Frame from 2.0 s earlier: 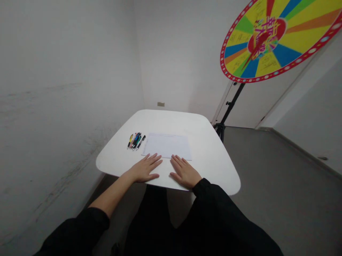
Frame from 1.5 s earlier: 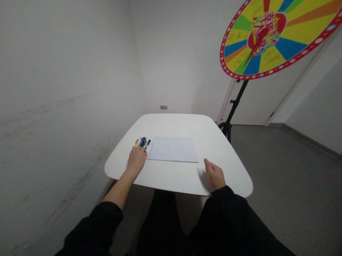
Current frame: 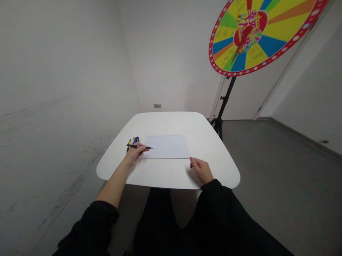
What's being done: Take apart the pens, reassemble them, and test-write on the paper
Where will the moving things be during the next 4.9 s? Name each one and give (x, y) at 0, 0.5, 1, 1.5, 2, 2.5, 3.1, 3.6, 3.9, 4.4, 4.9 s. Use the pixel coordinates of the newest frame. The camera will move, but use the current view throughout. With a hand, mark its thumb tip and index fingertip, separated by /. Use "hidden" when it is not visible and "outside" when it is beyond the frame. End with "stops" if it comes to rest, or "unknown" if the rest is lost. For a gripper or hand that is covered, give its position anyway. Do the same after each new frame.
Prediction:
black and clear pen barrel: (137, 146) (146, 156) (146, 156) (156, 153) (158, 158) stops
black rubber pen grip: (146, 147) (155, 155) (157, 157) (163, 153) (165, 157) stops
silver pen tip cone: (151, 148) (161, 155) hidden hidden hidden hidden hidden hidden (171, 156) hidden hidden
left hand: (146, 147)/(144, 147) (154, 156)/(152, 155) (155, 158)/(153, 156) (150, 154)/(148, 151) (153, 158)/(155, 160) stops
right hand: (191, 158)/(192, 168) (170, 156)/(168, 158) (160, 156)/(161, 163) (168, 153)/(168, 159) (170, 156)/(169, 160) (170, 156)/(170, 162) (170, 157)/(170, 161) (170, 157)/(170, 161) (169, 158)/(168, 156) (170, 158)/(169, 159) (170, 157)/(170, 160)

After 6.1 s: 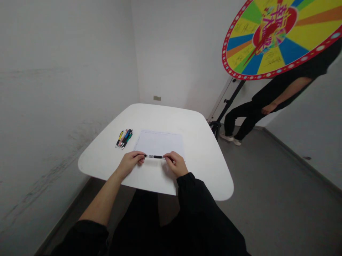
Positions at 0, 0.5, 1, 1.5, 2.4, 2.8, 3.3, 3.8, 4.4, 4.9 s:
silver pen tip cone: (164, 157) (169, 155) (151, 143) (143, 145) (149, 143) stops
left hand: (144, 155)/(145, 155) (145, 157)/(146, 157) (144, 160)/(146, 160) (144, 158)/(146, 159) (145, 158)/(146, 158) (146, 159)/(147, 159) (146, 159)/(147, 159) (146, 158)/(147, 158) (144, 154)/(145, 154) (147, 161)/(154, 153)
right hand: (166, 158)/(163, 158) (170, 153)/(168, 151) (151, 144)/(150, 144) (143, 147)/(143, 146) (148, 141)/(148, 143) (156, 147)/(154, 148) (157, 151)/(155, 150) (159, 147)/(157, 149) (161, 152)/(161, 151) (156, 156)/(155, 156)

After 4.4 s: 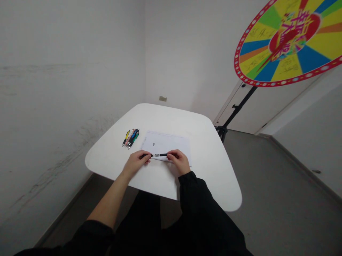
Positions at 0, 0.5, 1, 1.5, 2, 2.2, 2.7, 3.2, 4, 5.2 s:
black rubber pen grip: (164, 154) (159, 158) hidden hidden hidden hidden hidden (153, 157) stops
small pen spring: hidden hidden (165, 156) (165, 148) (159, 146) stops
pen ink refill: hidden hidden hidden hidden hidden hidden hidden (159, 155) (170, 156) (163, 149)
left hand: (151, 156)/(151, 155) (153, 163)/(161, 156) (148, 162)/(159, 154) (149, 161)/(159, 154) (148, 160)/(158, 152) (149, 160)/(158, 153) (149, 159)/(158, 153) (151, 159)/(154, 156) stops
right hand: (168, 154)/(168, 154) (163, 159)/(161, 158) (167, 155)/(164, 154) (165, 148)/(164, 148) (161, 146)/(159, 147) (160, 146)/(159, 147) (161, 144)/(161, 146) (163, 152)/(161, 152) (179, 156)/(178, 157) (165, 156)/(164, 157)

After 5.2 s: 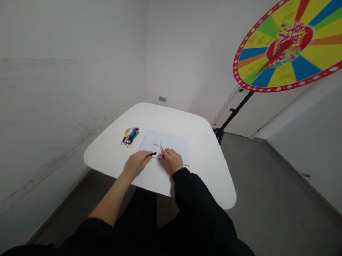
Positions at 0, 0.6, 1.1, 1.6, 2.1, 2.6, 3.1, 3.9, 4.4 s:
black and clear pen barrel: (149, 155) (148, 155) (149, 155) (150, 156) (153, 161) (153, 157) stops
black rubber pen grip: (153, 154) (153, 153) (154, 154) (156, 155) (160, 162) (159, 163) (158, 162) (162, 158) (163, 158)
left hand: (151, 157)/(153, 154) (151, 157)/(153, 154) (151, 157)/(154, 154) (153, 158)/(155, 155) (151, 162)/(159, 155) (152, 158)/(150, 148) (151, 155)/(149, 148) (151, 157)/(150, 153) (151, 156)/(150, 153)
right hand: (164, 155)/(163, 156) (162, 155)/(162, 156) (162, 154)/(162, 154) (158, 158)/(156, 154) (163, 162)/(162, 162) (160, 165)/(160, 164) (159, 165)/(159, 164) (165, 160)/(163, 158) (165, 160)/(164, 158)

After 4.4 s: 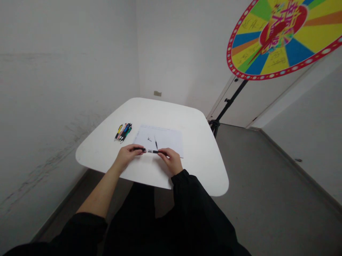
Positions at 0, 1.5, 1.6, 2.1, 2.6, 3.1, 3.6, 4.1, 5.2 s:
black rubber pen grip: (156, 151) (157, 152) (158, 152) (159, 152) (160, 152) (160, 151) (169, 145) (162, 141) (162, 141)
right hand: (159, 153)/(157, 152) (160, 153)/(158, 152) (160, 153)/(159, 152) (159, 153)/(158, 151) (161, 153)/(159, 153) (161, 151)/(160, 151) (171, 147)/(170, 144) (162, 142)/(162, 143) (161, 144)/(162, 142)

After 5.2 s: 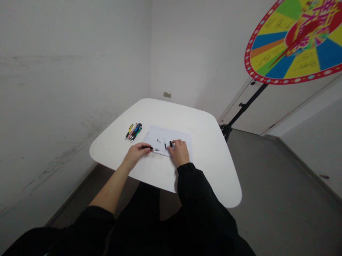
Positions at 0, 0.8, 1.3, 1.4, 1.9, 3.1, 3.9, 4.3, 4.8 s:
black and clear pen barrel: (155, 149) (156, 150) (181, 143) (181, 143) (178, 146) (179, 147) (179, 146) (180, 144) (165, 148)
left hand: (152, 149)/(150, 146) (152, 151)/(151, 143) (149, 148)/(149, 142) (150, 148)/(149, 143) (150, 148)/(150, 144) (147, 145)/(144, 153) (148, 145)/(146, 153) (149, 145)/(146, 153) (153, 150)/(152, 142)
right hand: (169, 146)/(170, 144) (165, 153)/(163, 151) (183, 149)/(183, 151) (184, 149)/(183, 152) (180, 152)/(179, 151) (193, 149)/(192, 155) (180, 154)/(182, 157) (183, 152)/(184, 155) (176, 154)/(176, 155)

